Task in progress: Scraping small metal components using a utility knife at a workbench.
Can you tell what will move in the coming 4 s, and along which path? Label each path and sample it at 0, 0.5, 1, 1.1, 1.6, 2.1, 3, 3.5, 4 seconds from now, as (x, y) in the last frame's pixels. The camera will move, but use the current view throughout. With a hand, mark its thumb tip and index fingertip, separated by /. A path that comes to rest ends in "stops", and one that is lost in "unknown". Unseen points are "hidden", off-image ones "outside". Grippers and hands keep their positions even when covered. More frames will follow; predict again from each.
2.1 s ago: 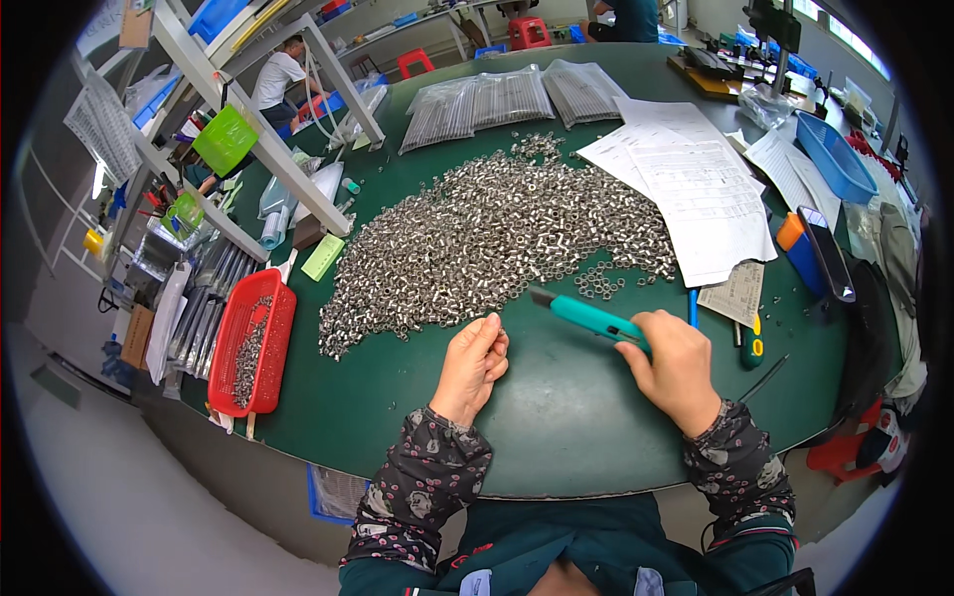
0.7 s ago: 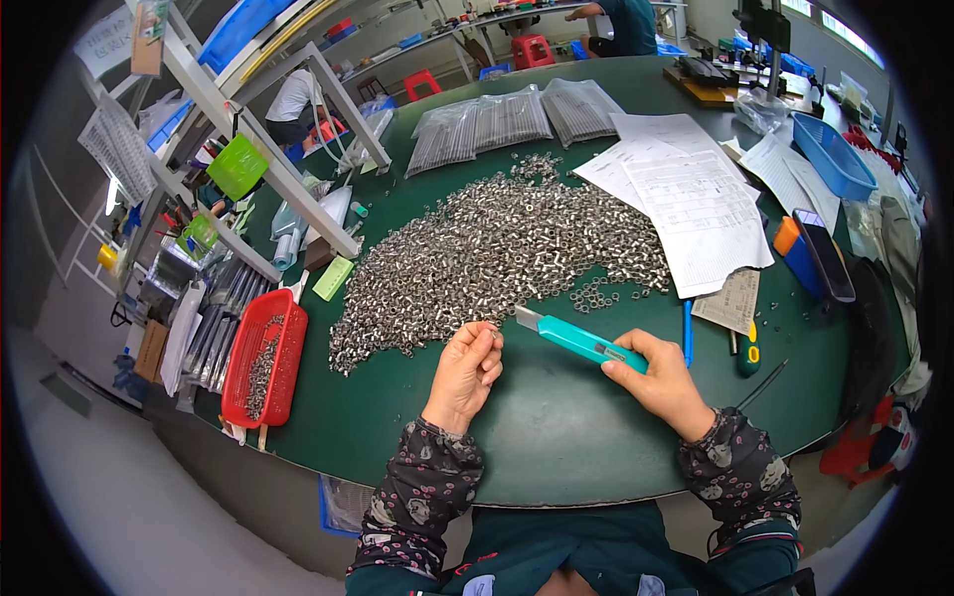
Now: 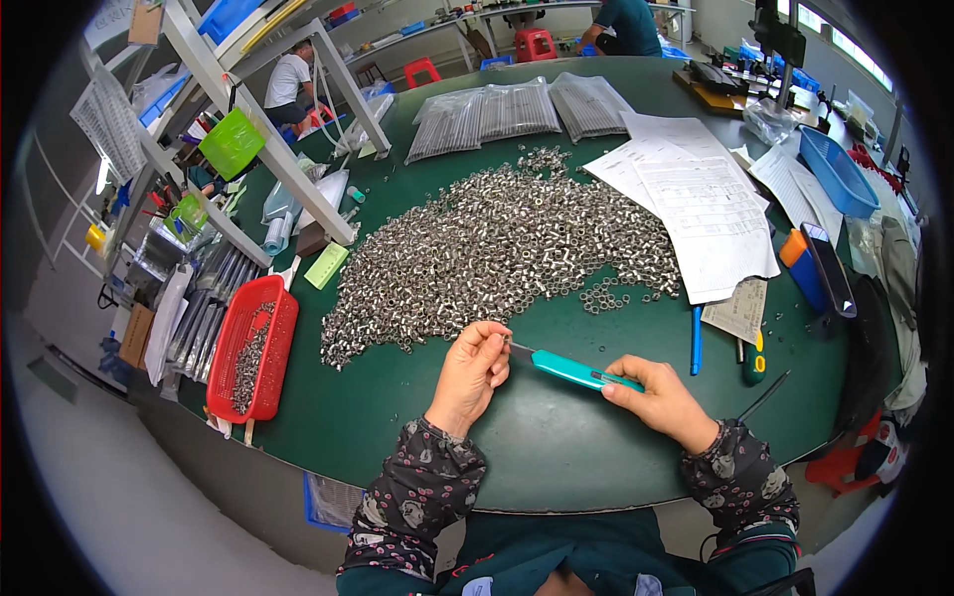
teal utility knife: (578, 372) (577, 374) (579, 371) (580, 371) (578, 372) (578, 376) (584, 380) (593, 358) (582, 372)
small metal ring: (505, 338) (505, 347) (507, 350) (507, 350) (505, 351) (502, 358) (503, 380) (498, 345) (507, 343)
left hand: (496, 334)/(504, 331) (499, 337)/(508, 342) (500, 336)/(508, 346) (500, 336)/(508, 347) (497, 334)/(506, 352) (497, 335)/(504, 359) (514, 358)/(494, 382) (498, 339)/(500, 357) (499, 342)/(504, 337)
right hand: (605, 391)/(608, 381) (605, 392)/(613, 381) (609, 389)/(620, 376) (609, 389)/(620, 375) (609, 390)/(620, 377) (609, 393)/(618, 379) (619, 389)/(632, 370) (630, 378)/(643, 357) (610, 388)/(619, 379)

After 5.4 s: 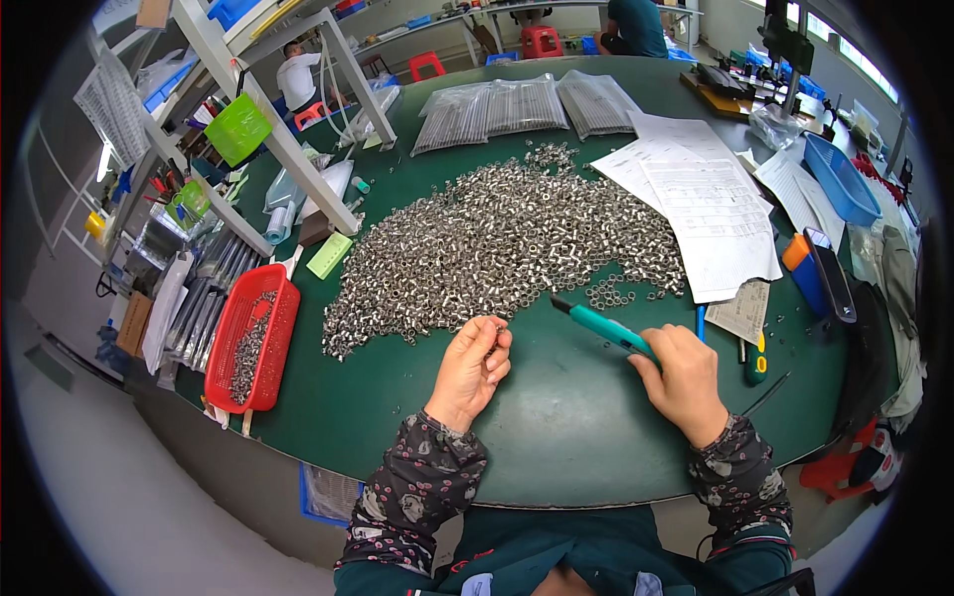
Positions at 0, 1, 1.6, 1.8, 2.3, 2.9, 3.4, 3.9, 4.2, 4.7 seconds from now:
teal utility knife: (608, 329) (584, 368) (592, 352) (591, 353) (587, 363) (594, 345) (596, 346) (589, 357) (583, 366) (641, 302)
small metal ring: (496, 320) (513, 337) (504, 330) (504, 327) (510, 331) (511, 336) (510, 332) (510, 332) (513, 336) hidden
left hand: (486, 322)/(501, 325) (507, 337)/(508, 333) (496, 328)/(505, 324) (497, 328)/(506, 318) (505, 335)/(505, 322) (508, 338)/(511, 325) (506, 336)/(513, 322) (505, 336)/(511, 325) (508, 338)/(513, 329) (564, 327)/(560, 324)
right hand: (636, 364)/(646, 345) (613, 392)/(614, 369) (619, 381)/(629, 352) (618, 381)/(627, 353) (614, 389)/(621, 361) (622, 377)/(632, 351) (621, 377)/(632, 350) (616, 384)/(624, 357) (613, 389)/(618, 365) (653, 342)/(664, 319)

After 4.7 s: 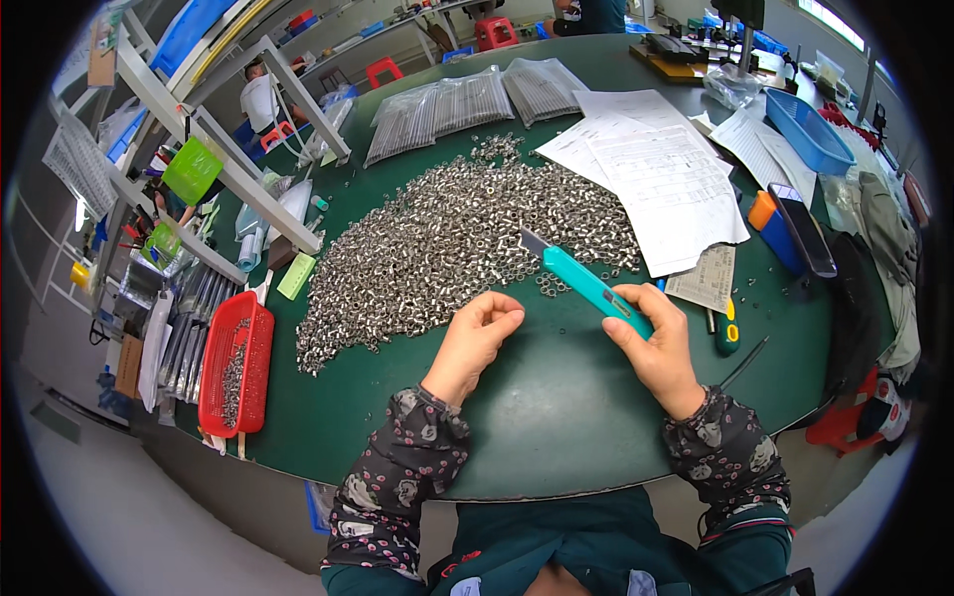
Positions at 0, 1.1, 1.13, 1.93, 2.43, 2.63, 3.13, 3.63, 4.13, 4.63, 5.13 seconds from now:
teal utility knife: (587, 285) (552, 332) (551, 334) (542, 354) (540, 356) (540, 354) (549, 334) (543, 351) (545, 348) (545, 351) (538, 354)
small metal ring: hidden (458, 324) (457, 323) (468, 331) (468, 339) (469, 339) (461, 330) (464, 330) stops
left hand: (517, 318)/(513, 316) (448, 326)/(455, 320) (447, 326)/(455, 320) (460, 332)/(465, 323) (462, 332)/(473, 332) (460, 330)/(474, 335) (452, 328)/(465, 321) (457, 332)/(465, 323) (457, 331)/(464, 320) (460, 332)/(468, 322) (464, 333)/(475, 326)
right hand: (605, 324)/(616, 299) (579, 358)/(584, 331) (578, 359)/(583, 332) (572, 376)/(573, 352) (571, 378)/(570, 352) (573, 375)/(574, 348) (580, 360)/(583, 330) (573, 374)/(575, 345) (574, 370)/(577, 342) (574, 374)/(575, 349) (573, 378)/(576, 350)

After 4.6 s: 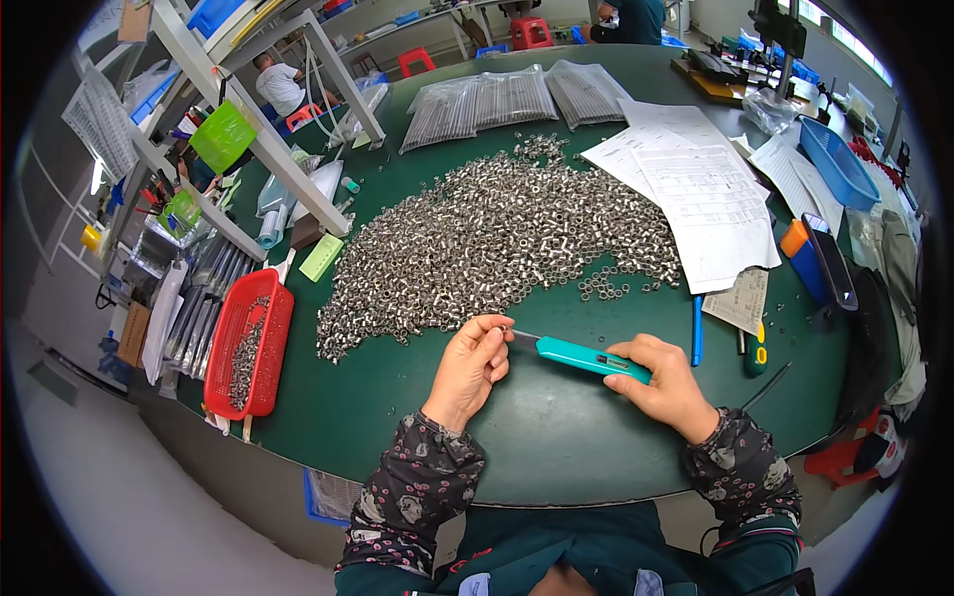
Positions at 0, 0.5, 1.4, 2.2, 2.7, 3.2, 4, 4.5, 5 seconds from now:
teal utility knife: (583, 358) (577, 360) (582, 357) (601, 327) (635, 292) (627, 299) (583, 355) stops
left hand: (499, 331)/(507, 321) (502, 332)/(513, 326) (499, 329)/(502, 321) (496, 331)/(498, 324) (516, 301)/(523, 305) (573, 292)/(559, 291) (490, 331)/(499, 323) (491, 328)/(501, 324) (503, 334)/(510, 332)
right hand: (610, 382)/(613, 358) (609, 387)/(615, 359) (609, 382)/(614, 358) (629, 358)/(640, 331) (653, 330)/(670, 302) (646, 336)/(664, 307) (609, 382)/(615, 353) stops

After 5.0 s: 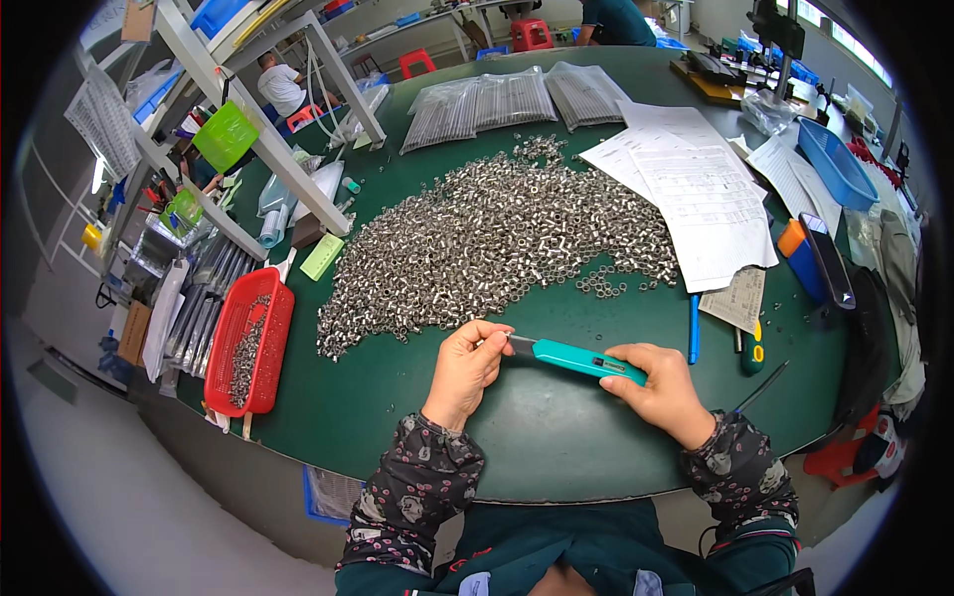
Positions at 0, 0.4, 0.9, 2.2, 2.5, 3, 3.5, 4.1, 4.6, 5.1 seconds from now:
teal utility knife: (578, 359) (578, 356) (590, 335) (581, 349) (578, 356) (577, 360) (582, 348) (573, 364) stops
right hand: (606, 382)/(611, 358) (607, 378)/(612, 352) (614, 367)/(627, 339) (607, 377)/(615, 348) (605, 381)/(610, 354) (603, 388)/(607, 366) (609, 376)/(617, 347) (600, 386)/(602, 361) stops

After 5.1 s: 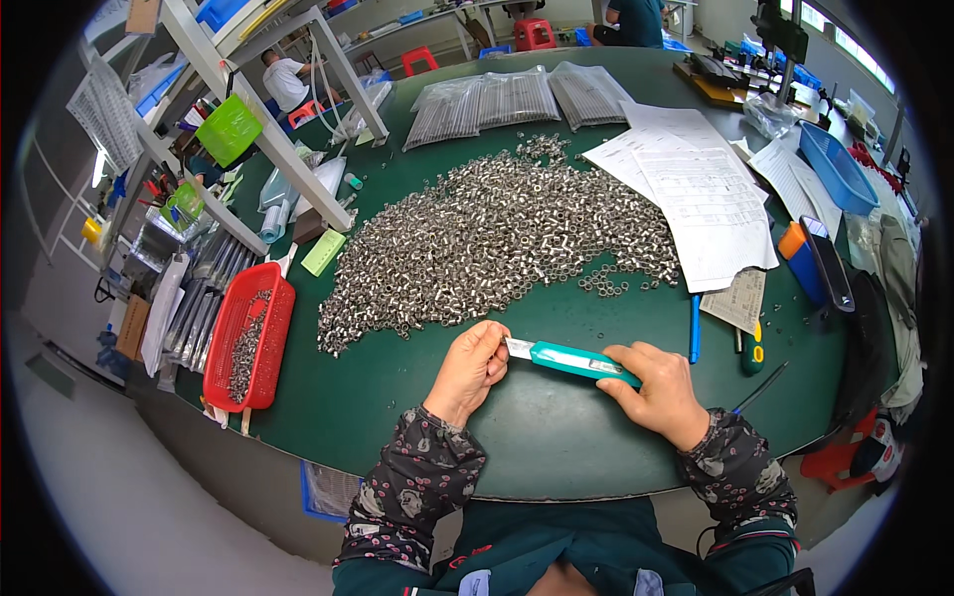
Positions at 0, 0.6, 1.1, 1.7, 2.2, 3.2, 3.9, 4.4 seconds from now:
teal utility knife: (575, 361) (596, 329) (638, 284) (626, 293) (580, 351) (579, 356) (599, 328) (578, 359)
small metal ring: hidden hidden hidden (557, 282) (501, 322) (509, 335) (496, 324) (505, 331)
left hand: (495, 323)/(507, 337) (488, 318)/(500, 344) (564, 300)/(561, 302) (556, 291)/(549, 288) (489, 322)/(499, 314) (501, 326)/(509, 331) (486, 317)/(503, 333) (492, 319)/(506, 336)
right hand: (605, 382)/(610, 359) (631, 354)/(632, 329) (651, 326)/(664, 301) (641, 331)/(656, 304) (605, 378)/(610, 354) (609, 377)/(612, 355) (628, 358)/(635, 330) (607, 382)/(610, 355)

